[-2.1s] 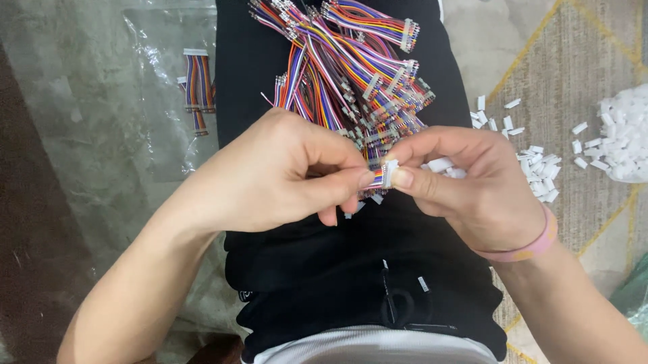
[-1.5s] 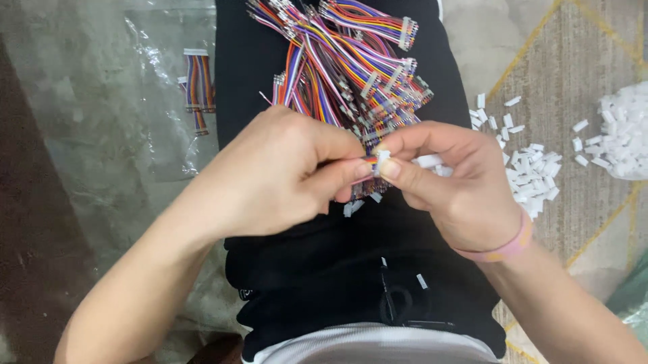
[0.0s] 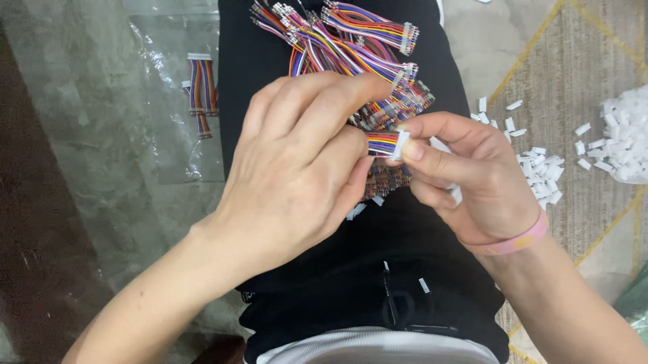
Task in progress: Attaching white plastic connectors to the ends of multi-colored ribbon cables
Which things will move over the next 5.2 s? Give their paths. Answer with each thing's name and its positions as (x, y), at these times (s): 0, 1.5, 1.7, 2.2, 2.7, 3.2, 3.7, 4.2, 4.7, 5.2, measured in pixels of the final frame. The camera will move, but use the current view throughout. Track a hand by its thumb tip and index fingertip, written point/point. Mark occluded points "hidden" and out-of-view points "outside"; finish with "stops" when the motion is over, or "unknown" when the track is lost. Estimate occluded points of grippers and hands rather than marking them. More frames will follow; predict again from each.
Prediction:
multi-colored ribbon cable: (377, 145) (177, 92) stops
multi-colored ribbon cable: (371, 59) (371, 59) (342, 63) (368, 107) (341, 118) (334, 125) (323, 152) (335, 201) (330, 199) (355, 135)
white plastic connector: (401, 146) hidden hidden (161, 71) stops
handful of white connectors: (446, 167) (410, 96) (411, 95) (418, 206) hidden hidden hidden hidden (429, 142) (428, 177)
left hand: (369, 159)/(363, 149) (182, 78)/(175, 69) (207, 52)/(203, 45) (360, 149)/(382, 156) (371, 135)/(384, 164) (355, 135)/(368, 153) (343, 117)/(376, 112) (367, 179)/(389, 183) (374, 176)/(385, 191) (364, 152)/(377, 146)
right hand: (412, 150)/(402, 133) (364, 104)/(378, 78) (367, 112)/(375, 96) (384, 173)/(359, 189) (375, 182)/(353, 203) (370, 189)/(352, 213) (398, 183)/(375, 179) (404, 158)/(372, 142) (384, 151)/(378, 143) (397, 117)/(378, 121)

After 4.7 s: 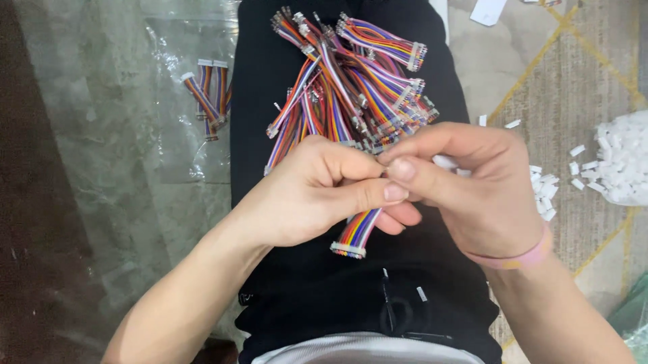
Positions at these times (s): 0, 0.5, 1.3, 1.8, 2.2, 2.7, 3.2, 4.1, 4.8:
multi-colored ribbon cable: (364, 213) (389, 156) (396, 187) (401, 192) (399, 200) (390, 206) (389, 200) (384, 195) (378, 180)
white plastic connector: hidden hidden (408, 158) (400, 172) (393, 183) (403, 191) (403, 195) (400, 192) (390, 176)
handful of white connectors: (448, 164) (445, 196) (445, 175) (440, 197) (444, 191) (441, 187) (443, 189) (447, 184) (437, 181)
left hand: (395, 193)/(403, 207) (387, 169)/(398, 164) (381, 197)/(398, 195) (389, 204)/(406, 203) (386, 212)/(398, 219) (377, 219)/(385, 223) (374, 212)/(377, 224) (375, 209)/(367, 223) (368, 193)/(363, 212)
right hand: (404, 169)/(398, 161) (419, 139)/(400, 140) (425, 166)/(407, 144) (414, 191)/(396, 181) (419, 192)/(408, 185) (417, 202)/(396, 183) (420, 203)/(399, 184) (412, 200)/(399, 183) (397, 189)/(392, 171)

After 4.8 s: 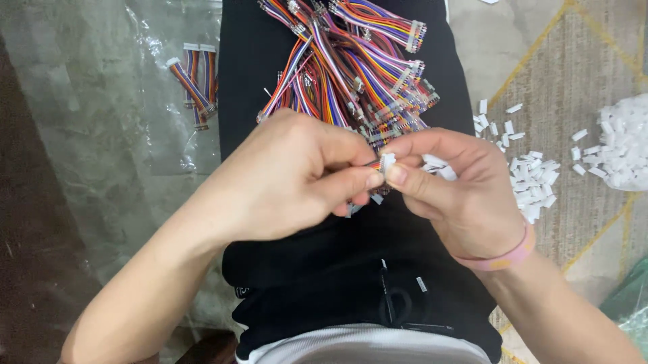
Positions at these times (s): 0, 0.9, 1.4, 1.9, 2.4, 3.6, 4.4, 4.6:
multi-colored ribbon cable: (375, 167) (383, 171) (380, 168) (389, 152) (378, 151) (387, 159) (183, 87) (183, 87)
white plastic connector: (388, 163) (394, 164) (391, 165) (408, 153) (406, 152) (398, 155) hidden hidden
handful of white connectors: (438, 167) (444, 168) (439, 172) (452, 161) (453, 158) (444, 160) (442, 129) (447, 119)
left hand: (365, 181)/(359, 201) (359, 183)/(353, 201) (365, 177)/(343, 197) (374, 162)/(369, 154) (378, 165)/(376, 147) (372, 159)/(362, 165) (175, 49)/(166, 25) (257, 28)/(258, 13)
right hand: (395, 176)/(390, 157) (401, 177)/(396, 159) (395, 181)/(392, 158) (414, 160)/(408, 139) (414, 164)/(407, 139) (399, 168)/(397, 146) (388, 130)/(412, 112) (398, 121)/(406, 117)

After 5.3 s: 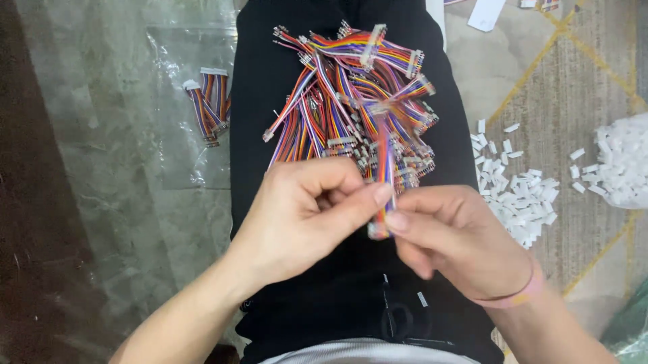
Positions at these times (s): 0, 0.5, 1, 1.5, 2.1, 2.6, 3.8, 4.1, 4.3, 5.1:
multi-colored ribbon cable: (384, 172) (363, 198) (358, 194) (368, 191) (365, 229) (354, 243) (370, 175) (372, 164) (372, 168) (382, 177)
handful of white connectors: (424, 196) (418, 238) (412, 237) (409, 234) hidden hidden hidden (419, 171) (428, 201) (435, 222)
left hand: (379, 201)/(361, 220) (362, 188)/(388, 182) (358, 179)/(381, 173) (379, 201)/(379, 219) (390, 220)/(403, 221) (381, 222)/(398, 227) (371, 190)/(382, 195) (362, 182)/(377, 177) (363, 183)/(377, 182) (375, 189)/(384, 200)
right hand: (402, 226)/(385, 237) (379, 249)/(372, 255) (376, 247)/(387, 259) (376, 245)/(380, 249) (406, 198)/(384, 179) (390, 187)/(366, 191) (393, 169)/(374, 165) (427, 150)/(385, 113) (413, 160)/(378, 135) (407, 173)/(378, 155)

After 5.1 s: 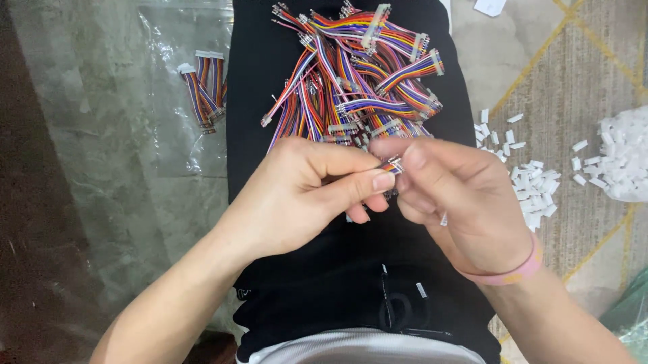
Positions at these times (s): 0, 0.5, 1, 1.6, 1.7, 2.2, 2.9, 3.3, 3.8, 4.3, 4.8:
multi-colored ribbon cable: (389, 168) (392, 158) (398, 168) (401, 186) (400, 190) (393, 193) (392, 192) (389, 185) (386, 177) (388, 178) (383, 182)
white plastic connector: hidden (419, 143) (411, 156) (401, 171) (406, 174) (411, 185) (410, 185) (407, 182) (400, 170) (404, 173) (408, 174)
handful of white connectors: (443, 216) (438, 186) (441, 209) (440, 210) (443, 210) (443, 182) (445, 181) (451, 179) (452, 176) stops
left hand: (382, 181)/(391, 193) (380, 172)/(393, 181) (387, 182)/(404, 185) (386, 198)/(404, 196) (388, 204)/(401, 207) (383, 203)/(379, 216) (382, 204)/(377, 221) (381, 202)/(372, 219) (376, 192)/(370, 209) (378, 187)/(365, 205) (382, 172)/(371, 202)
right hand: (416, 164)/(385, 144) (438, 165)/(398, 124) (417, 183)/(392, 159) (422, 190)/(392, 167) (424, 192)/(403, 176) (430, 195)/(409, 182) (428, 195)/(410, 180) (426, 191)/(407, 175) (408, 184)/(405, 168) (411, 183)/(410, 168) (420, 186)/(412, 170)

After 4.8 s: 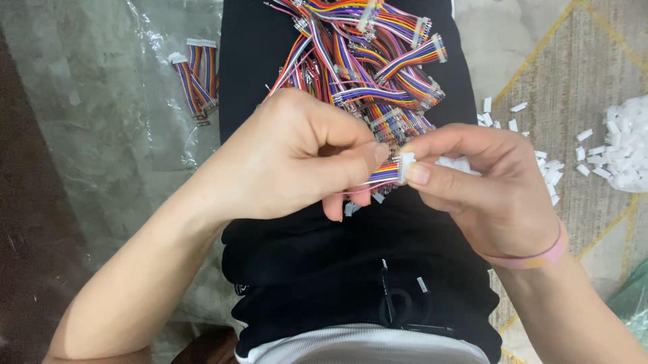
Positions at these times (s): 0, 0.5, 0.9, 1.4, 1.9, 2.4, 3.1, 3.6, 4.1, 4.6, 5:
multi-colored ribbon cable: (381, 174) (391, 178) (390, 168) (382, 166) (384, 162) (370, 154) (198, 35) stops
multi-colored ribbon cable: (409, 59) (409, 59) (409, 59) (409, 59) (409, 59) (409, 59) (409, 59) (418, 61) (376, 103) (366, 102) (364, 144)
white plastic connector: (407, 166) (411, 169) (404, 161) (397, 161) (396, 160) (393, 151) outside stops
handful of white connectors: (456, 165) (456, 165) (455, 165) (447, 167) (446, 166) (438, 164) (474, 112) (469, 135) (464, 162) (439, 177) hidden
left hand: (378, 162)/(367, 194) (384, 174)/(366, 203) (373, 172)/(362, 205) (369, 178)/(347, 194) (373, 172)/(350, 192) (364, 168)/(352, 182) (184, 53)/(169, 14) (314, 48)/(319, 30) (388, 109)/(380, 133) (389, 139)/(388, 165) (378, 117)/(401, 112)
right hand: (419, 177)/(411, 161) (426, 175)/(415, 161) (410, 172)/(409, 157) (404, 175)/(401, 159) (402, 172)/(400, 158) (400, 165)/(398, 142) (419, 113)/(421, 76) (444, 77)/(443, 63) (416, 171)/(399, 150) (394, 172)/(388, 165) (423, 157)/(406, 143)

